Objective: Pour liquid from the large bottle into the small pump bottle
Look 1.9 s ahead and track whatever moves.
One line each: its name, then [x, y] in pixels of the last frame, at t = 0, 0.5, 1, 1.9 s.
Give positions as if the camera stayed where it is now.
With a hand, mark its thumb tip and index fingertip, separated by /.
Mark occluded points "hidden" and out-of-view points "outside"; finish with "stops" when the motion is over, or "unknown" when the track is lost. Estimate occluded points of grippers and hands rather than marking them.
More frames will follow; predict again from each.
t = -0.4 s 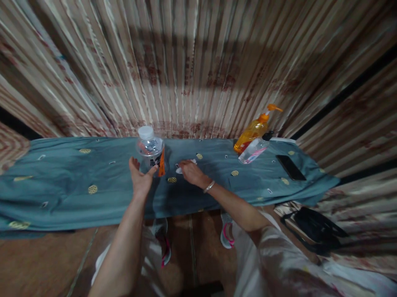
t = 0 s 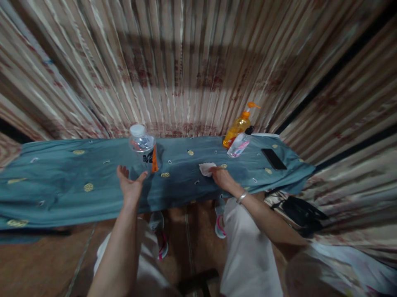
white tissue: [207, 169] [192, 172] stops
left hand: [148, 170]/[121, 163] [166, 177]/[147, 164] [193, 179]/[187, 165] [203, 171]/[204, 168]
right hand: [215, 175]/[208, 173] [194, 179]/[187, 175] [195, 178]/[189, 176] [267, 160]/[274, 155]

